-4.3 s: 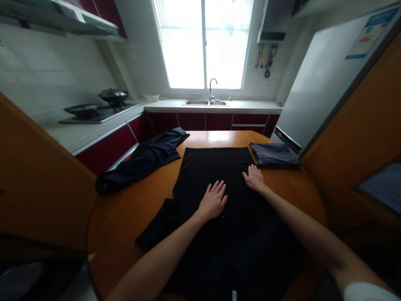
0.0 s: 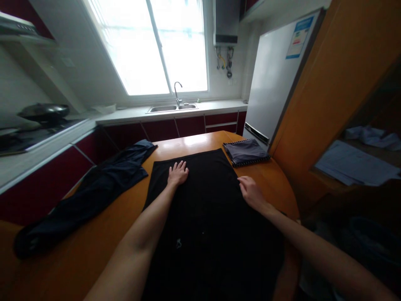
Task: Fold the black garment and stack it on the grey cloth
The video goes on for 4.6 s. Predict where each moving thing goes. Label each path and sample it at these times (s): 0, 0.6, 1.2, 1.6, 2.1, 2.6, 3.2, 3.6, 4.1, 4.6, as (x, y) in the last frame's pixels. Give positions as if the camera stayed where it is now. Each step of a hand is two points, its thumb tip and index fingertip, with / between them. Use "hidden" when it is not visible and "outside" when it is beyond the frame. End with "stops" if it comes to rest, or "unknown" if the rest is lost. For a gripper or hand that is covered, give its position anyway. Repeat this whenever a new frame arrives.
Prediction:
left hand: (187, 167)/(185, 161) (187, 167)/(186, 161) (187, 167)/(186, 161) (213, 159)/(214, 154) (221, 148)/(219, 147) (219, 145)/(218, 145) (231, 169)/(227, 161) (181, 165)/(179, 160) (187, 180)/(186, 171) (154, 216)/(156, 204)
right hand: (240, 183)/(236, 178) (246, 182)/(245, 184) (231, 200)/(233, 186) (232, 201)/(233, 186) (231, 200)/(233, 185) (232, 201)/(233, 186) (233, 201)/(233, 187) stops

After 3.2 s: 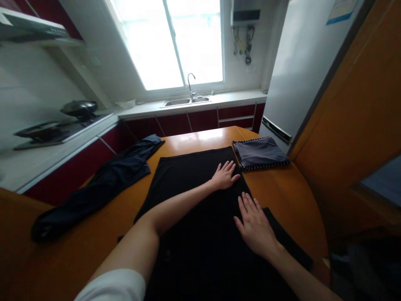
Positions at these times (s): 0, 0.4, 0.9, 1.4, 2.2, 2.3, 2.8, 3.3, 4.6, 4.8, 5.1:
left hand: (238, 174)/(235, 163) (184, 165)/(183, 159) (186, 183)/(187, 172) (144, 224)/(150, 209) (139, 237)/(136, 217) (160, 215)/(156, 201) (169, 185)/(162, 178) unknown
right hand: (235, 217)/(238, 198) (235, 218)/(239, 199) (236, 217)/(240, 199) (238, 217)/(241, 199) (240, 216)/(242, 200) (240, 216)/(242, 200) (240, 217)/(240, 201) (240, 214)/(239, 199) (180, 251)/(185, 221) (186, 245)/(192, 220) (187, 245)/(192, 220)

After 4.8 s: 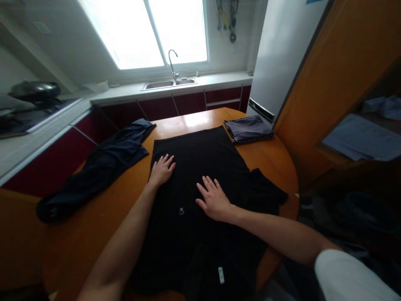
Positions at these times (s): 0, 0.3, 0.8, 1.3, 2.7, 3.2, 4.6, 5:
right hand: (196, 200)/(197, 184) (196, 201)/(197, 185) (204, 195)/(200, 184) stops

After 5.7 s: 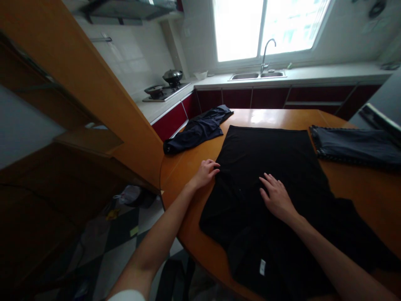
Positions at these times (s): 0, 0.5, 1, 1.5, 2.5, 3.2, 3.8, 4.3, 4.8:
left hand: (218, 170)/(220, 168) (219, 168)/(217, 168) (233, 190)/(229, 172) (234, 187)/(235, 173) (229, 184)/(230, 170) (224, 220)/(228, 198) (225, 195)/(225, 171) (244, 179)/(244, 167) (242, 177)/(243, 166)

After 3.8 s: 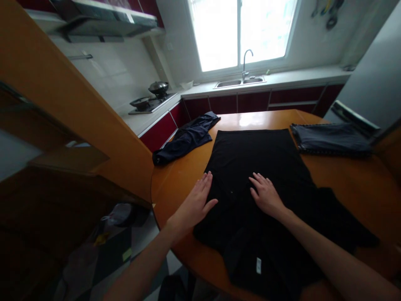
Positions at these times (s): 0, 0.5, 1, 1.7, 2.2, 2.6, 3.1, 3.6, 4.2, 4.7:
left hand: (216, 199)/(214, 176) (235, 181)/(234, 169) stops
right hand: (251, 188)/(249, 178) (250, 187)/(247, 176) (252, 184)/(251, 172) (352, 223)/(356, 218) (317, 198)/(315, 198) (310, 193)/(303, 189) (300, 180)/(303, 181) (324, 176)/(314, 171) (295, 170)/(298, 163) (335, 166)/(327, 163)

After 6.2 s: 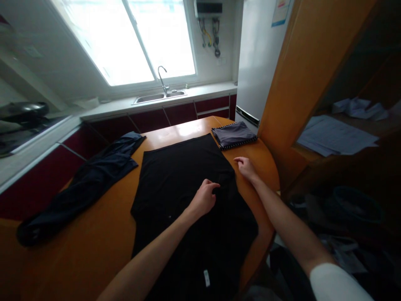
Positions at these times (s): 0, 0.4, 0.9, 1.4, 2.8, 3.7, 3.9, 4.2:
left hand: (213, 196)/(221, 188) (225, 178)/(224, 175) (224, 175)/(222, 173) (244, 211)/(243, 189) (236, 197)/(231, 180) stops
right hand: (238, 162)/(232, 160) (228, 167)/(230, 171) (227, 169)/(232, 172) (229, 166)/(230, 163) (223, 171)/(218, 165) (233, 162)/(233, 155) (230, 168)/(232, 159) (236, 163)/(234, 159)

